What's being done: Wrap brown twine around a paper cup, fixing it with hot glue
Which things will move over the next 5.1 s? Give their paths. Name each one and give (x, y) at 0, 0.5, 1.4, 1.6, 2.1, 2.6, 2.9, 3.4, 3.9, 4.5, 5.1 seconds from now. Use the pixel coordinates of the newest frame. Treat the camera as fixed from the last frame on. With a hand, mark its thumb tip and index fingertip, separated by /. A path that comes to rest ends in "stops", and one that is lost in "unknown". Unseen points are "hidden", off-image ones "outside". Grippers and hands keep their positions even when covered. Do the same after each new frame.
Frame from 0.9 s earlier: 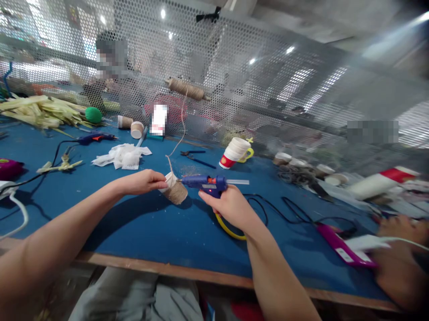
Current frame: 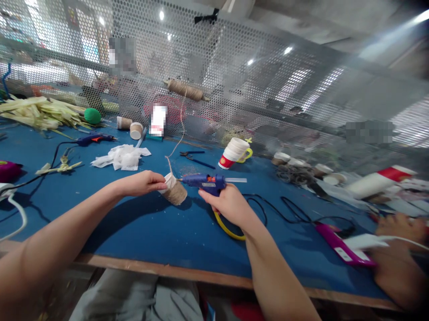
twine-wrapped paper cup: (174, 191) (174, 190) (174, 189) (175, 190) (183, 198) (185, 197) (186, 197) (187, 195) (184, 195) (178, 194) (179, 192)
blue hot glue gun: (206, 182) (208, 177) (214, 176) stops
brown twine strand: (170, 159) (170, 159) (172, 153) (172, 152) (192, 156) (192, 157) (190, 157) (188, 157) (187, 156) (181, 158) (184, 156)
left hand: (168, 186)/(157, 192) (168, 187)/(157, 192) (168, 188)/(157, 193) (168, 186)/(157, 193) (174, 193)/(163, 199) (175, 194)/(165, 201) (176, 193)/(166, 201) (176, 191)/(166, 199) (179, 202)/(177, 197) (183, 198)/(180, 196) (180, 199)/(181, 195)
right hand: (200, 192)/(211, 202) (200, 186)/(206, 192) unknown

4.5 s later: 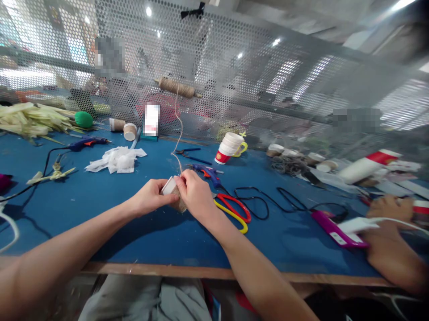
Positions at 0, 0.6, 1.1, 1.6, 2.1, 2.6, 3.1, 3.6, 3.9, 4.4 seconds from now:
twine-wrapped paper cup: (176, 193) (177, 192) (175, 190) (174, 188) (183, 200) (185, 199) (183, 195) (178, 191) stops
blue hot glue gun: (208, 174) (208, 174) (208, 174) (208, 174) (208, 174) (208, 174) (207, 165) (209, 176) (203, 185) (203, 187)
brown twine strand: (176, 157) (179, 154) (178, 154) (175, 155) (167, 160) stops
left hand: (180, 197)/(178, 195) (177, 198)/(179, 194) (179, 199)/(179, 194) (175, 192)/(173, 192) (178, 203)/(178, 204) (177, 204)/(178, 205) (175, 199)/(175, 200) (172, 194)/(175, 193) stops
right hand: (177, 177)/(181, 183) (178, 174)/(182, 182) (178, 174)/(181, 180) (175, 178)/(177, 181) (173, 180)/(169, 184) (202, 163)/(203, 167) (211, 173)/(210, 171) (204, 184)/(204, 183) (201, 192)/(203, 194) (200, 194)/(203, 197)

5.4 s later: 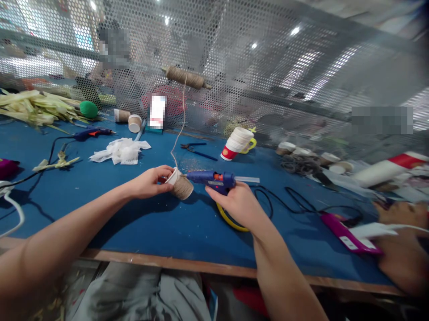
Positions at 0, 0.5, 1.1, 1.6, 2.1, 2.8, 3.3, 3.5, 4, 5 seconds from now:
blue hot glue gun: (215, 179) (216, 180) (214, 181) (216, 175) (217, 178) (213, 182) (216, 174) (214, 172) (216, 161) hidden
brown twine strand: (172, 152) (172, 152) (172, 152) (172, 152) (172, 152) (172, 152) (172, 152) (172, 152) (172, 152) (191, 143)
right hand: (208, 186)/(209, 190) (209, 187)/(209, 192) (208, 190)/(208, 194) (209, 184)/(211, 188) (209, 187)/(213, 193) (206, 192)/(205, 195) (209, 183)/(213, 190) (208, 182)/(214, 191) (212, 159)/(216, 170) (190, 160)/(192, 165)

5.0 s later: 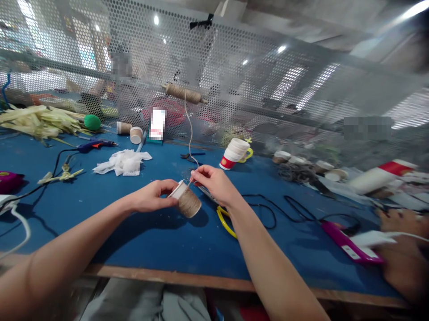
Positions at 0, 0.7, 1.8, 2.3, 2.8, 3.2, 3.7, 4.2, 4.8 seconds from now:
twine-wrapped paper cup: (186, 200) (190, 201) (183, 199) (183, 198) (182, 195) (182, 194) (185, 195) (188, 197) (193, 211)
left hand: (179, 201)/(184, 198) (181, 204)/(183, 204) (185, 204)/(185, 204) (186, 206)/(185, 200) (180, 187)/(176, 195) (180, 187)/(176, 191) (181, 185)/(179, 191) (178, 182)/(176, 187) (190, 186)/(195, 188)
right hand: (191, 172)/(193, 177) (190, 178)/(194, 182) (186, 183)/(188, 188) (186, 182)/(190, 188) (185, 185)/(190, 185) (185, 187)/(189, 185) (190, 181)/(193, 182) (191, 178)/(191, 182) (185, 188)/(181, 189)

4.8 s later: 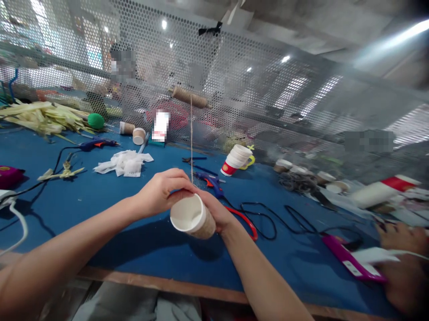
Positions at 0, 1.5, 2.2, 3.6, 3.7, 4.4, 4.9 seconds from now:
twine-wrapped paper cup: (193, 217) (190, 209) (192, 213) (189, 206) (188, 206) (182, 201) (182, 200)
blue hot glue gun: (212, 182) (212, 182) hidden (211, 179) (210, 180) (222, 183) (214, 192)
brown twine strand: (192, 163) (188, 167) (192, 166) (176, 165) stops
left hand: (192, 192)/(197, 194) (185, 213)/(186, 212) (187, 216)/(188, 213) (187, 210)/(188, 206) (186, 210)/(188, 206) (180, 208)/(184, 199) (179, 206)/(183, 197)
right hand: (186, 193)/(182, 194) (185, 183)/(183, 184) (189, 182)/(190, 182) (214, 187)/(215, 189) (212, 187)/(213, 188) (211, 194)/(212, 199) (207, 202)/(208, 204)

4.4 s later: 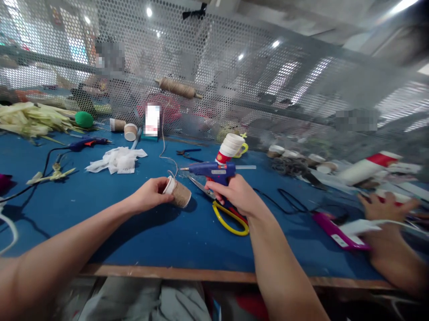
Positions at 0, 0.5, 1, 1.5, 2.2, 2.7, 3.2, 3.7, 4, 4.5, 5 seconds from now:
blue hot glue gun: (214, 171) (207, 181) (206, 185) (205, 188) (209, 182) (209, 183) (207, 187) (210, 182) (210, 183) (209, 185) (208, 187)
right hand: (205, 184)/(206, 188) (202, 191)/(202, 194) (201, 195)/(200, 196) (201, 196)/(201, 199) (204, 192)/(200, 193) (204, 192)/(201, 192) (203, 196)/(201, 198) (205, 191)/(205, 195) (205, 191)/(205, 196) (205, 193)/(204, 196) (204, 196)/(202, 199)

